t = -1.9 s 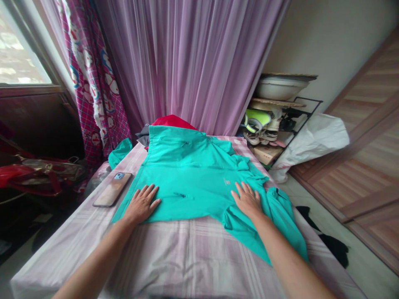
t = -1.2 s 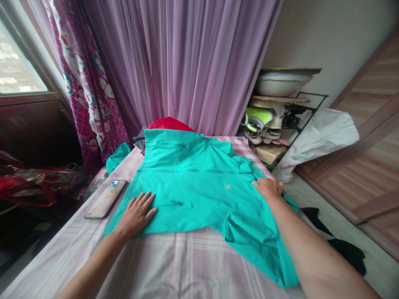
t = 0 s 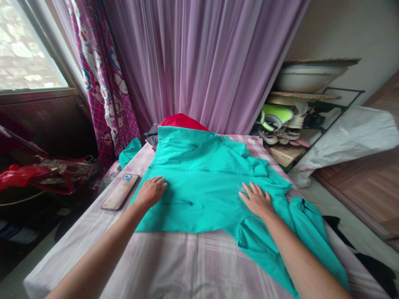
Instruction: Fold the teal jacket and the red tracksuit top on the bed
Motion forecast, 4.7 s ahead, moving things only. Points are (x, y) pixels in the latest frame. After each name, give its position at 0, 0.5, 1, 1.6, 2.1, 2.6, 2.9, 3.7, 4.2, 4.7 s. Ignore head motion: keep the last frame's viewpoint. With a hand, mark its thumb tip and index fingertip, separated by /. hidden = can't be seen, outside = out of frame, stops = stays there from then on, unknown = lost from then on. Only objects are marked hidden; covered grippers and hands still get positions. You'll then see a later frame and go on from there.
left hand: (166, 184)/(166, 181) (162, 181)/(158, 172) (160, 179)/(157, 174) (156, 200)/(155, 201) (156, 203)/(154, 202) (156, 202)/(154, 202) (155, 194)/(150, 199) (183, 183)/(181, 174) (161, 180)/(158, 172) (160, 179)/(156, 171)
right hand: (242, 193)/(243, 184) (239, 188)/(242, 180) (252, 194)/(248, 190) (283, 207)/(293, 202) (317, 193)/(321, 188) (216, 191)/(217, 182) (254, 192)/(256, 184) (254, 193)/(254, 185) (237, 186)/(236, 177) (237, 187)/(238, 179)

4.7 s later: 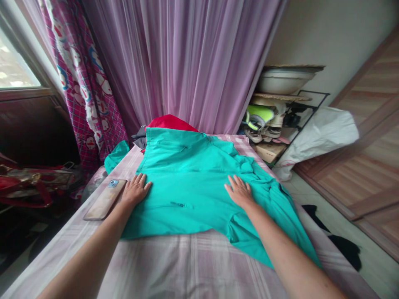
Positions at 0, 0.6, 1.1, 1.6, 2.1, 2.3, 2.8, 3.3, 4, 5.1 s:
left hand: (150, 183)/(146, 175) (155, 199)/(154, 190) (152, 212)/(151, 208) (152, 209)/(151, 196) (152, 209)/(151, 196) (153, 208)/(151, 193) (153, 207)/(151, 193) (153, 209)/(151, 194) (157, 184)/(156, 180) (164, 183)/(161, 174)
right hand: (227, 186)/(228, 178) (216, 212)/(216, 207) (231, 230)/(220, 232) (220, 203)/(215, 203) (208, 209)/(207, 195) (208, 208)/(207, 195) (208, 208)/(207, 194) (209, 208)/(208, 195) (204, 191)/(202, 182) (242, 155)/(241, 157)

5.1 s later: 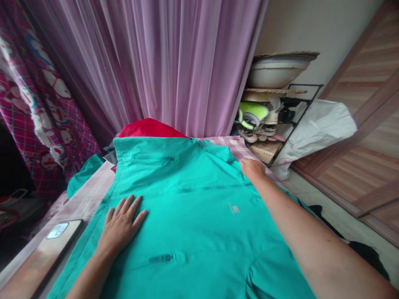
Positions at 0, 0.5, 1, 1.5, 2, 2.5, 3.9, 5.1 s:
left hand: (143, 213)/(140, 198) (142, 215)/(139, 200) (142, 217)/(139, 201) (142, 216)/(139, 200) (143, 214)/(140, 199) (144, 215)/(140, 199) (130, 242)/(128, 222) (131, 239)/(127, 222)
right hand: (241, 162)/(240, 164) (241, 163)/(240, 163) (223, 149)/(225, 147) (212, 169)/(213, 162) (239, 160)/(243, 159) (233, 158)/(233, 154) (231, 201)/(233, 189) (216, 220)/(216, 205)

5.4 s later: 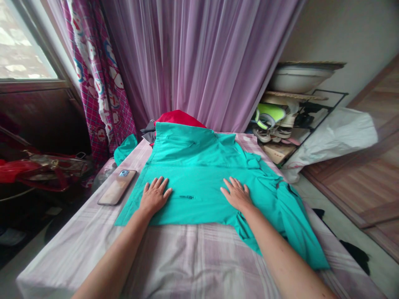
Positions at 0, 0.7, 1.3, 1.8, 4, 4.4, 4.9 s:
teal jacket: (206, 176) (206, 176) (206, 176) (205, 177) (206, 167) (208, 164) (209, 181)
left hand: (171, 189)/(168, 179) (189, 208)/(186, 192) (191, 214)/(188, 193) (178, 205)/(176, 192) unknown

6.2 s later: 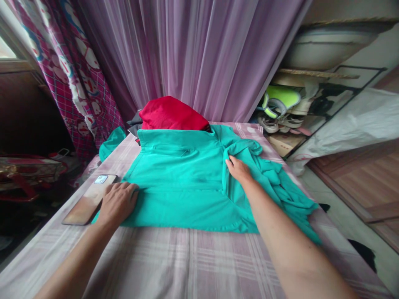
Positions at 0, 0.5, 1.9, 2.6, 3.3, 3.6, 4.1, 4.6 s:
teal jacket: (203, 181) (203, 180) (205, 187) (202, 192) (205, 188) (205, 187) (210, 184) (205, 183)
left hand: (138, 191)/(137, 190) (152, 200)/(152, 186) (228, 155)/(221, 149) (225, 152)/(220, 148) (178, 137)/(174, 137) (158, 159)/(154, 161) (158, 148)/(153, 143) (129, 193)/(123, 176)
right hand: (228, 159)/(229, 156) (237, 197)/(232, 187) (254, 205)/(249, 198) (255, 206)/(250, 197) (260, 201)/(266, 187) (265, 205)/(261, 191) (277, 212)/(269, 204) (288, 226)/(277, 222)

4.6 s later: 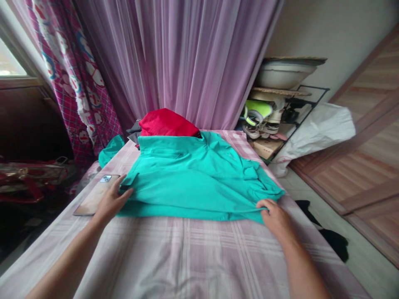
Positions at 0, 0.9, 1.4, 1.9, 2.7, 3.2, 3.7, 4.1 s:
right hand: (263, 210)/(255, 208) (194, 193)/(194, 182) (239, 200)/(233, 191) (260, 218)/(248, 213) (199, 188)/(194, 176) (193, 194)/(193, 183) (215, 199)/(212, 189) (214, 199)/(212, 189)

